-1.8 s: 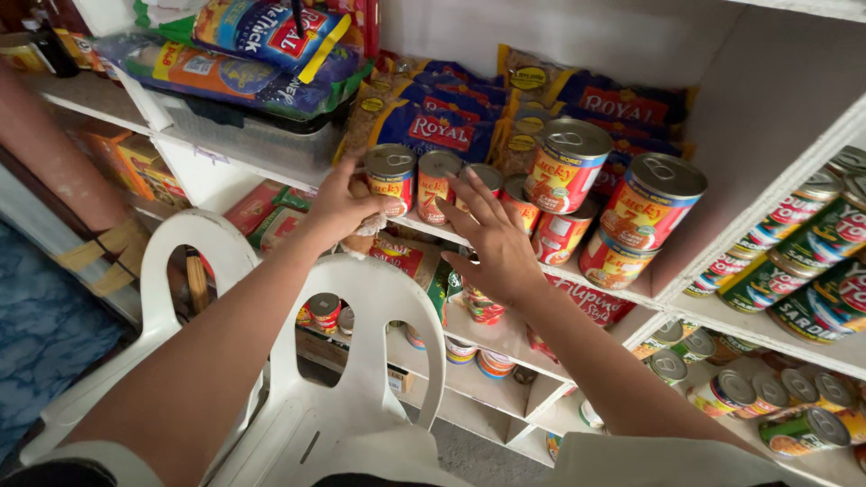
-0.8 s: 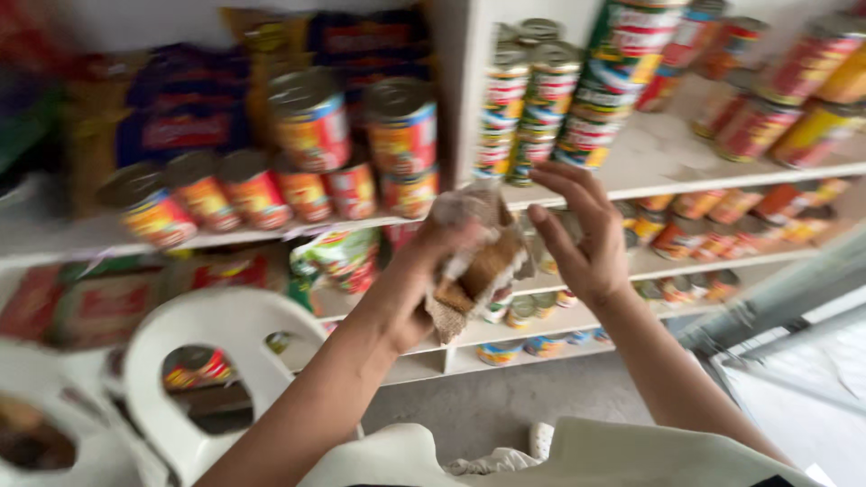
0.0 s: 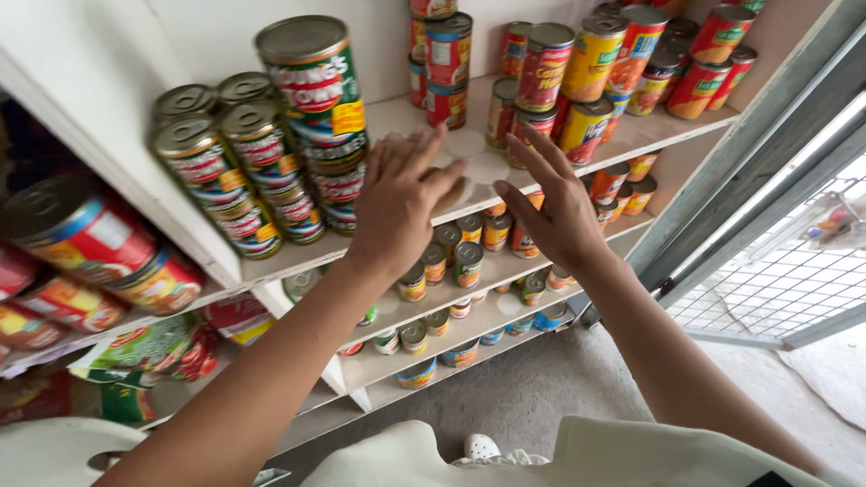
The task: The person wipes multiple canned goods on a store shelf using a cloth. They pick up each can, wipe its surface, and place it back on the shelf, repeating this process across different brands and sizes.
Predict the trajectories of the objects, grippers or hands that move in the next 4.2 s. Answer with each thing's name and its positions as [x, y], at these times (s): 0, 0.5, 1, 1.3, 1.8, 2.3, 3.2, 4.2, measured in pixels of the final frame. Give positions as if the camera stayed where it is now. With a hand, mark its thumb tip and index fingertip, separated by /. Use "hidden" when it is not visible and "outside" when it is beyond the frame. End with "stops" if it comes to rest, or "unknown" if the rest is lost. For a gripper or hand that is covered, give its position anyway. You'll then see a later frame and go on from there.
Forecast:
brown and white cloth: [447, 192] [461, 127] [444, 95] [445, 90] [433, 103] [416, 124] [609, 172] [590, 238]
large blue-rimmed Lucky 7 can: [448, 50] [448, 50] [447, 40] [454, 44] [453, 51] [466, 59] [610, 208] [608, 239]
large red Lucky 7 can: [433, 5] [433, 5] [433, 5] [433, 5] outside [378, 102] stops
left hand: [429, 196]/[464, 159] [445, 149]/[463, 88] [431, 124]/[438, 54] [439, 112]/[427, 57] [435, 120]/[414, 80] [419, 118]/[385, 95] [602, 188]/[610, 140] [583, 255]/[595, 203]
right hand: [499, 190]/[511, 137] [475, 95]/[508, 42] [434, 67]/[477, 19] [443, 72]/[473, 27] [440, 79]/[472, 28] [453, 94]/[483, 32] [569, 229]/[609, 181] [586, 277]/[613, 225]

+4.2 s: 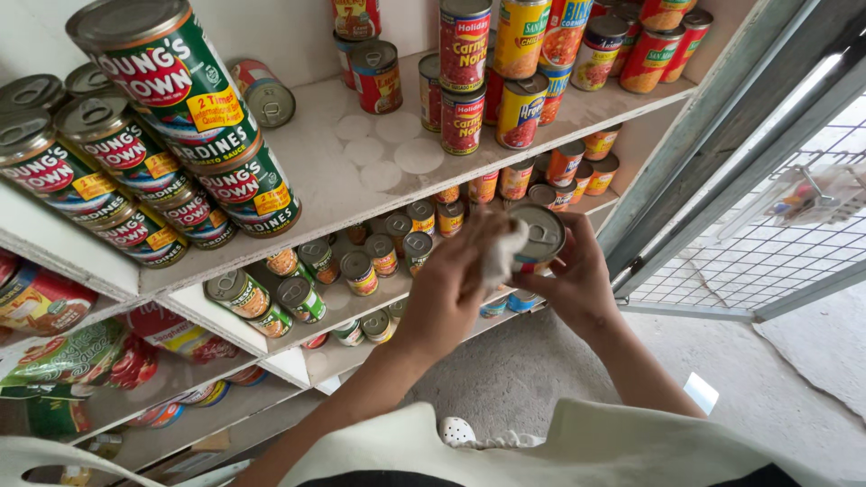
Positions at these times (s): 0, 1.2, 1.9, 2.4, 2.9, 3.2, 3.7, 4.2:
brown and white cloth: [498, 246] [282, 387] outside outside outside outside outside outside
large blue-rimmed Lucky 7 can: [533, 239] [300, 320] outside outside outside outside outside outside
left hand: [492, 264]/[502, 207] [253, 332]/[284, 343] outside outside outside outside outside outside
right hand: [513, 280]/[540, 224] [258, 386]/[280, 304] outside outside outside outside outside outside

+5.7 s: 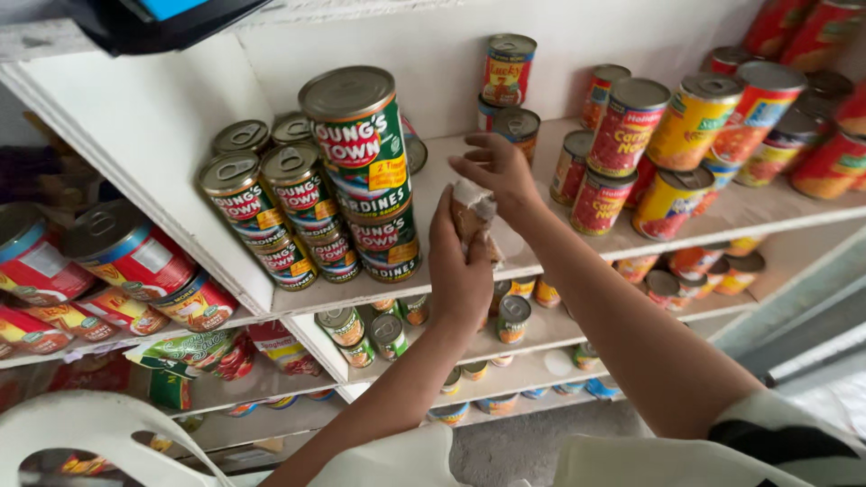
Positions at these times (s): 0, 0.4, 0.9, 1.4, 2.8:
brown and white cloth: [474, 216] [453, 197] [463, 204] [475, 227] [605, 260]
large red Lucky 7 can: [413, 149] [405, 145] [400, 133] hidden [641, 350]
left hand: [481, 234]/[446, 186] [461, 213]/[417, 164] [465, 214]/[421, 168] [471, 243]/[453, 183] [598, 263]/[600, 244]
right hand: [456, 161]/[469, 138] [403, 163]/[407, 119] [391, 170]/[397, 121] [390, 161]/[390, 126] [585, 370]/[603, 303]

